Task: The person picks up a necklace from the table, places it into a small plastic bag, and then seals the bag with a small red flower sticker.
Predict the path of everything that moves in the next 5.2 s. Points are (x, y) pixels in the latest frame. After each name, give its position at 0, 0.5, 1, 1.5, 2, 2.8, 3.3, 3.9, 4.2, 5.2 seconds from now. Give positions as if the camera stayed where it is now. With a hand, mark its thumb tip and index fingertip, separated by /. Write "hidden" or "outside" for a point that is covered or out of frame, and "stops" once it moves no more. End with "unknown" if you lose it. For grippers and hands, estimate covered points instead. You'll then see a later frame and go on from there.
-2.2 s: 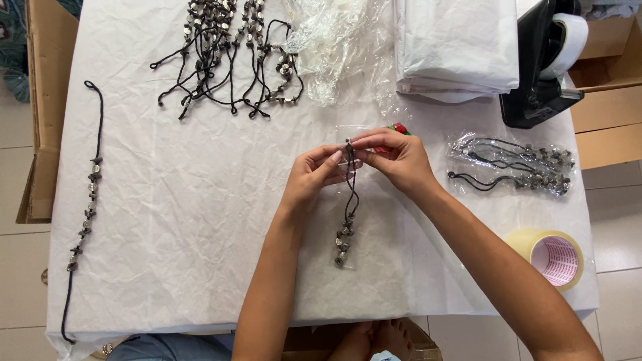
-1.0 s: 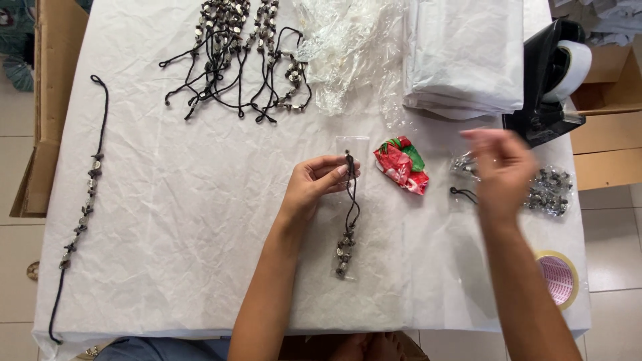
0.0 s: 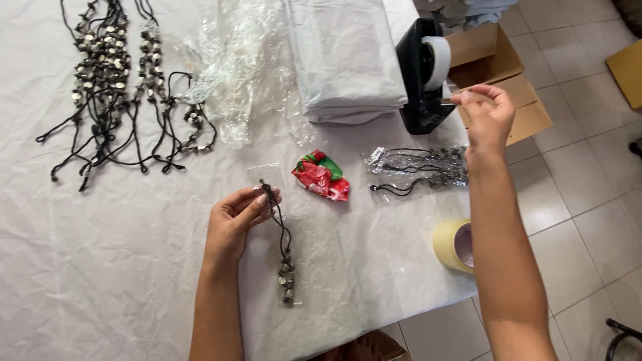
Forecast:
left hand: (266, 198)/(265, 187) (265, 198)/(265, 188) (267, 198)/(267, 188) (265, 199)/(264, 188) (266, 202)/(272, 189) (271, 196)/(273, 184) (267, 197)/(274, 188) (271, 197)/(276, 188) (268, 195)/(274, 187) (285, 217)/(295, 196)
right hand: (463, 93)/(477, 86) (461, 106)/(475, 102) (444, 111)/(461, 110) (450, 111)/(467, 109) (417, 141)/(418, 139) (281, 202)/(274, 186) (283, 200)/(282, 190) (284, 197)/(282, 186) (283, 195)/(293, 180) (289, 173)/(290, 169)

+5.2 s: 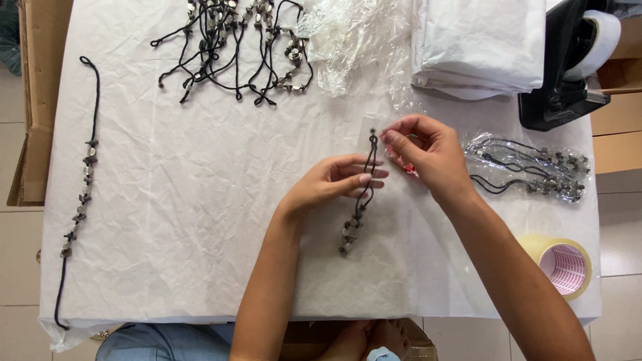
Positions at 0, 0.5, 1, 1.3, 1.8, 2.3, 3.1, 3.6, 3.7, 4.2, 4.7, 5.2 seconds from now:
beaded necklace in clear plastic bag: (362, 195) (402, 160) (394, 193) (435, 192) (449, 203) (504, 191) (514, 195) (506, 201) stops
left hand: (371, 179)/(383, 161) (361, 172)/(388, 181) (381, 194)/(391, 220) (379, 203)/(390, 154) (426, 228)/(469, 168) (439, 196)/(435, 179) (471, 174)/(469, 166) (512, 179)/(521, 143) (503, 178)/(507, 144) (491, 182)/(491, 147) (498, 182)/(496, 145) (373, 207)/(354, 219)
right hand: (386, 135)/(387, 131) (481, 117)/(474, 110) (406, 190)/(395, 171) (446, 197)/(446, 187) (485, 207)/(489, 191) (567, 194)/(584, 186) (579, 210)/(589, 202) (534, 188)/(556, 153) (528, 189)/(550, 155) (521, 188)/(545, 152) (522, 190)/(544, 150) (610, 197)/(581, 221)

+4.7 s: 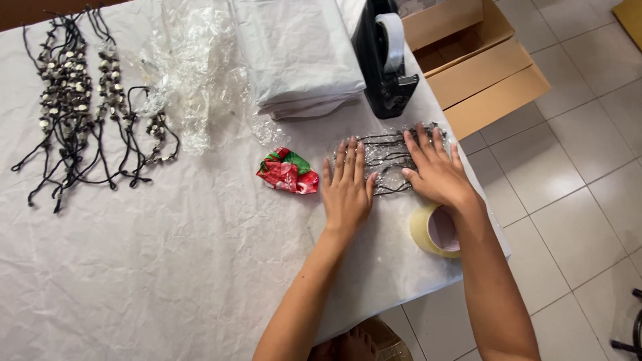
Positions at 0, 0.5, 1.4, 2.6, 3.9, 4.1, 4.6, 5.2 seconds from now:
black cord necklace with silver beads: hidden outside outside outside (72, 308) (104, 292) (143, 278) (157, 269)
left hand: (377, 174)/(361, 143) (257, 244)/(245, 262) (59, 326)/(49, 320) outside (31, 344)/outside (42, 325)/(56, 331) (77, 300)/(73, 298) (126, 245)/(134, 238)
right hand: (404, 171)/(405, 132) (430, 162)/(424, 189) (301, 276)/(294, 274) (67, 280)/(73, 277) (218, 207)/(212, 201) (234, 204)/(228, 203) (282, 193)/(280, 190) (273, 188)/(270, 182)

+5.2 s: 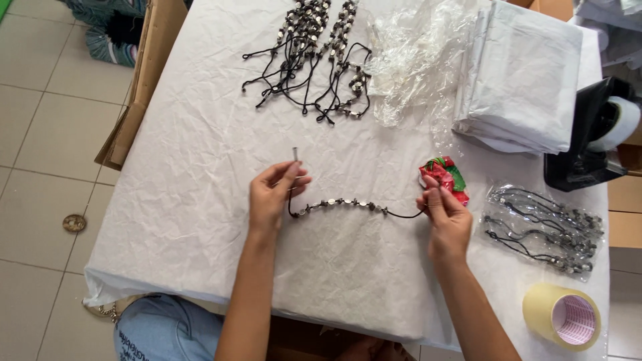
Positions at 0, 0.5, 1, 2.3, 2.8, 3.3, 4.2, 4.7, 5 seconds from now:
black cord necklace with silver beads: (343, 202) (360, 193) (361, 192) (366, 274) stops
left hand: (296, 164)/(297, 162) (349, 168)/(348, 161) (353, 170)/(358, 171) (365, 161)/(368, 159) (369, 166)/(368, 161) (370, 170)/(369, 160) (375, 173)/(373, 164) (371, 167)/(371, 166) (368, 166)/(370, 166)
right hand: (433, 189)/(431, 182) (387, 176)/(383, 162) (383, 180)/(382, 169) (381, 170)/(383, 160) (372, 170)/(376, 161) (372, 170)/(376, 162) (376, 168)/(383, 164) (373, 169)/(380, 164) (371, 171)/(376, 166)

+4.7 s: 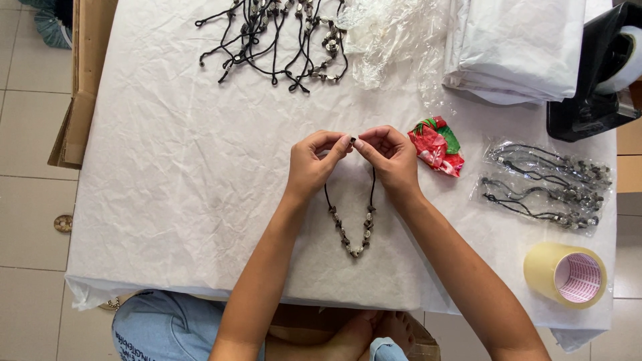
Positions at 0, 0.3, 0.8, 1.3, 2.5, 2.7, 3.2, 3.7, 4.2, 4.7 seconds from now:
black cord necklace with silver beads: (355, 254) (355, 254) (357, 254) (356, 255) (353, 258) (353, 253) (362, 231) (369, 221) (368, 217) (360, 212)
left hand: (349, 138)/(350, 136) (346, 138)/(349, 137) (349, 145)/(338, 133) (352, 144)/(340, 134) (355, 151)/(344, 138) (370, 161)/(375, 140) (373, 196)/(395, 175) (374, 216)/(391, 181) (372, 218)/(385, 176) (369, 187)/(383, 176)
right hand: (351, 140)/(359, 133) (349, 142)/(355, 137) (359, 147)/(357, 146) (360, 148)/(359, 145) (355, 153)/(360, 142) (359, 144)/(365, 134) (401, 78)/(406, 76) (424, 67)/(430, 68) (431, 60)/(436, 61) (424, 63)/(429, 65)

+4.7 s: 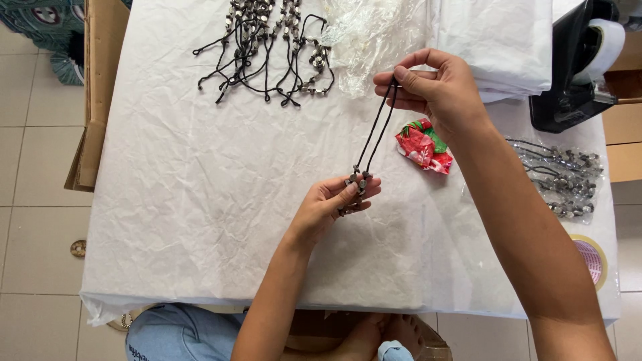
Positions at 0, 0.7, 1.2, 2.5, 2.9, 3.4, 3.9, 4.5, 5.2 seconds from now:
black cord necklace with silver beads: (347, 210) (344, 211) (316, 218) (262, 246) stops
empty clear plastic bag: hidden hidden hidden hidden hidden hidden (352, 11) (463, 74) (389, 197)
left hand: (357, 187)/(371, 178) (352, 169)/(371, 178) (316, 211)/(329, 195) (236, 259)/(236, 242) (273, 262)/(261, 231) (268, 266)/(247, 242) (260, 272)/(239, 243) (261, 269)/(225, 248) (368, 222)/(364, 210)
right hand: (394, 70)/(399, 71) (386, 75)/(391, 76) (343, 81)/(343, 80) (265, 119)/(259, 112) (258, 180)/(242, 149) (350, 105)/(340, 85) (338, 45)/(327, 22) (491, 20)/(526, 21) (432, 153)/(453, 143)

